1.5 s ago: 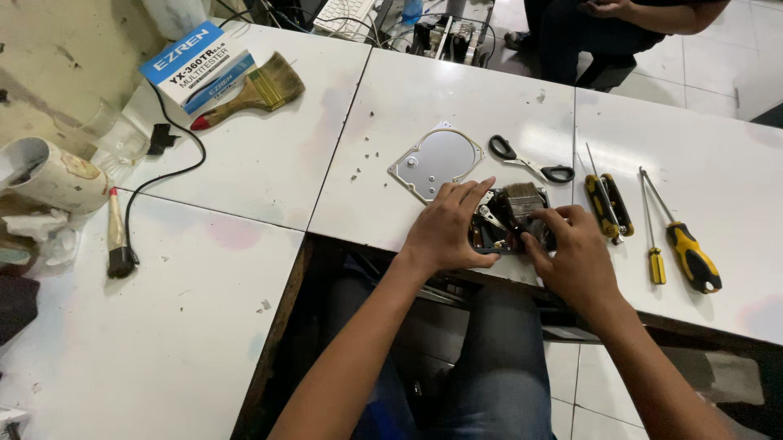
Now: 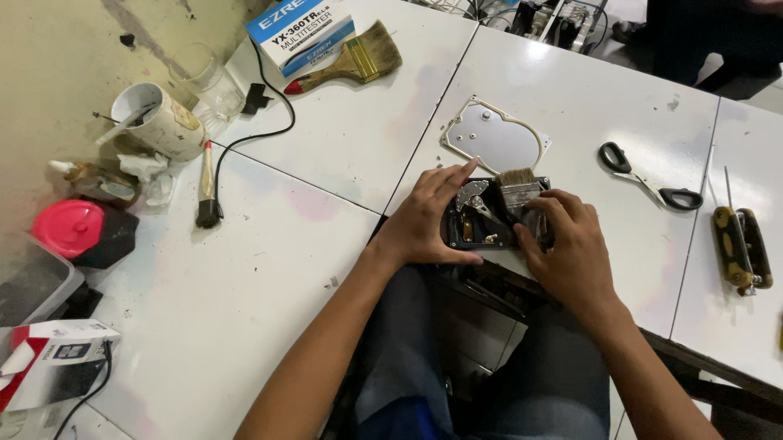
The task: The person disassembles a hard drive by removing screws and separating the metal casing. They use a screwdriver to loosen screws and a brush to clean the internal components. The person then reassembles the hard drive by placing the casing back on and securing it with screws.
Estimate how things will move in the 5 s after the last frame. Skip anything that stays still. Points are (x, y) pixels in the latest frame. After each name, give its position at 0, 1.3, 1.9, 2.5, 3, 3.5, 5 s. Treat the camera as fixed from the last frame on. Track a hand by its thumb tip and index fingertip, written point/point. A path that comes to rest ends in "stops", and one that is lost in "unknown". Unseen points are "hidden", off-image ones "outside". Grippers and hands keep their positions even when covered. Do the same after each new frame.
left hand: (482, 265)/(478, 157) (471, 257)/(460, 158) (470, 217)/(467, 190) (473, 185)/(472, 177) (479, 175)/(483, 175) (480, 190)/(475, 176) (459, 212)/(468, 195)

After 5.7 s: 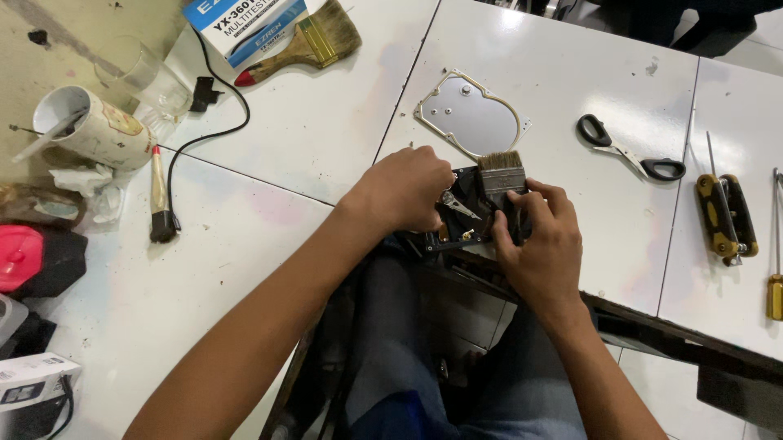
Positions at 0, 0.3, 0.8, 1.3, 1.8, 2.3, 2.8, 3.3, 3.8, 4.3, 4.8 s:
left hand: (431, 213)/(438, 197) (431, 207)/(441, 200) (435, 217)/(446, 191) (429, 209)/(421, 184) (443, 223)/(419, 185) (440, 220)/(423, 188) (421, 205)/(422, 191) (414, 181)/(418, 175) (423, 196)/(420, 186) (423, 201)/(427, 176) (434, 198)/(420, 191)

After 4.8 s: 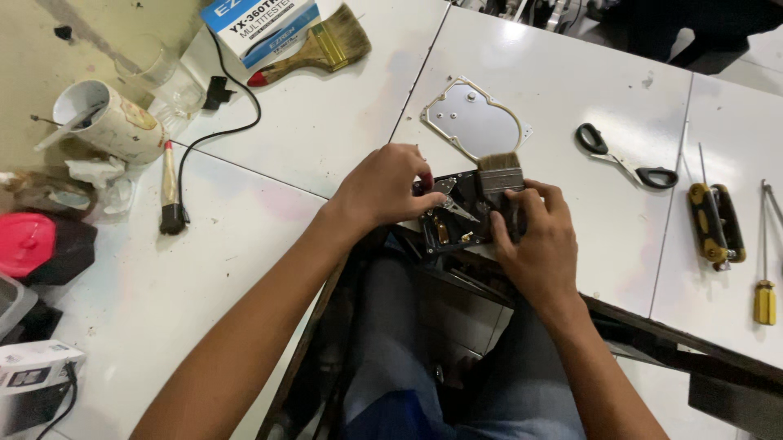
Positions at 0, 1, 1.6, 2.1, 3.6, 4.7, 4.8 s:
black-handled flat brush: (503, 194) (511, 221) stops
slim yellow-handled screwdriver: (765, 259) (760, 249) (521, 236) (528, 229) (391, 162) (496, 205) (497, 214)
left hand: (438, 199)/(425, 191) (451, 259)/(460, 179) (457, 264)/(454, 182) (459, 257)/(452, 173) (455, 262)/(429, 154) stops
right hand: (496, 216)/(509, 196) (760, 262)/(765, 240) (550, 249)/(531, 240) (552, 242)/(535, 230) (475, 147)/(470, 152) (536, 217)/(522, 209) (540, 228)/(523, 218)

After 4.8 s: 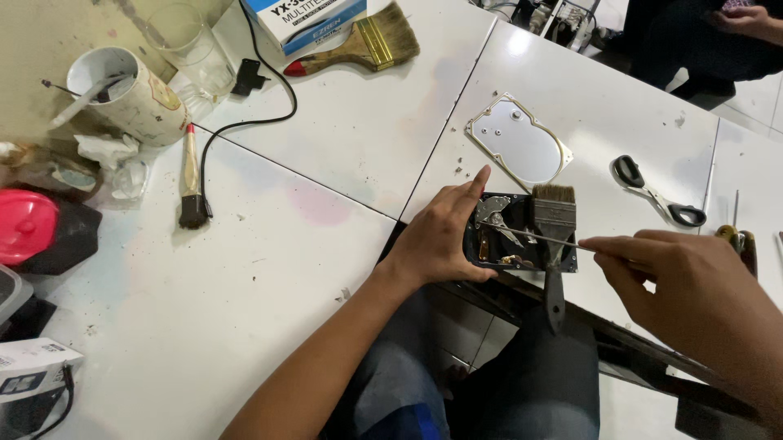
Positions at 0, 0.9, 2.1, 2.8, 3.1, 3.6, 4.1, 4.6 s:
slim yellow-handled screwdriver: (577, 246) (556, 270) (533, 302) (508, 303) (507, 304) (508, 301) (512, 299) (529, 298)
left hand: (491, 280)/(484, 167) (494, 278)/(483, 167) (497, 275)/(487, 174) (494, 274)/(489, 171) (495, 275)/(487, 170) (494, 274)/(487, 169) (497, 273)/(493, 181) (497, 276)/(498, 195)
right hand: (603, 260)/(582, 247) (577, 297)/(561, 273) (537, 327)/(544, 312) (513, 336)/(517, 320) (510, 336)/(516, 322) (513, 333)/(516, 310) (517, 334)/(519, 302) (540, 335)/(537, 298)

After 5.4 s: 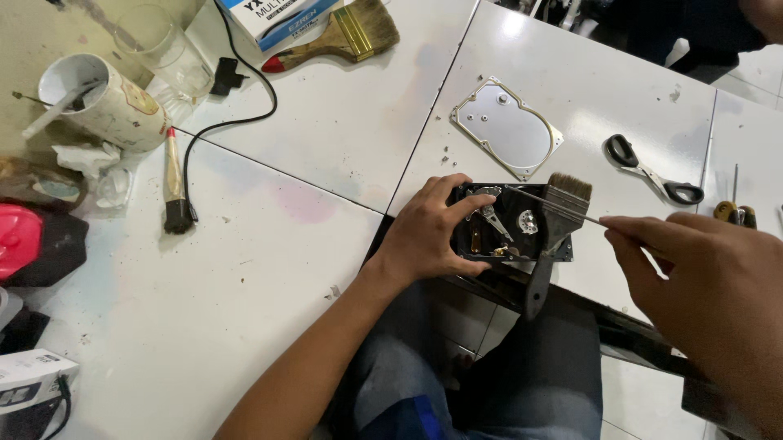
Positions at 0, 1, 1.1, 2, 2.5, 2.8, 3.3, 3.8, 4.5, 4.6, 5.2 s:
slim yellow-handled screwdriver: (595, 220) (597, 159) (597, 158) (581, 168) (531, 186) (476, 199) (524, 189) (526, 180) (512, 179) (507, 178) (517, 157)
left hand: (483, 267)/(490, 199) (487, 266)/(481, 187) stops
right hand: (616, 231)/(605, 219) (595, 152)/(605, 159) (601, 153)/(609, 154) (588, 146)/(592, 146) (569, 147)/(598, 159) (555, 163)/(557, 164) (551, 181)/(580, 191) (535, 213)/(572, 200) (534, 212)/(570, 200) (534, 212)/(573, 200) (536, 207)/(570, 179)

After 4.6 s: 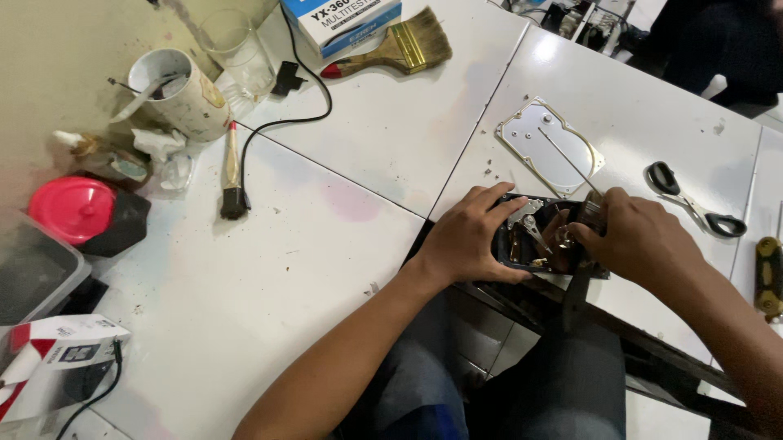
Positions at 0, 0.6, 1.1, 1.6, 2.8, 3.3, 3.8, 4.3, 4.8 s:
black-handled flat brush: (586, 257) (593, 254) (619, 255) stops
slim yellow-handled screwdriver: (591, 186) (600, 168) (653, 151) (653, 187) stops
silver hard drive cover: (549, 148) (549, 148) (549, 148) (548, 145) (594, 135) (599, 192) (569, 220) (565, 224) (571, 233)
right hand: (572, 231)/(611, 222) (573, 227)/(608, 202) (620, 170)/(657, 184) (553, 174)/(587, 124) (572, 162)/(627, 98) (578, 205)/(638, 151) (533, 216)/(609, 170) (549, 231)/(583, 192) (551, 237)/(586, 169)

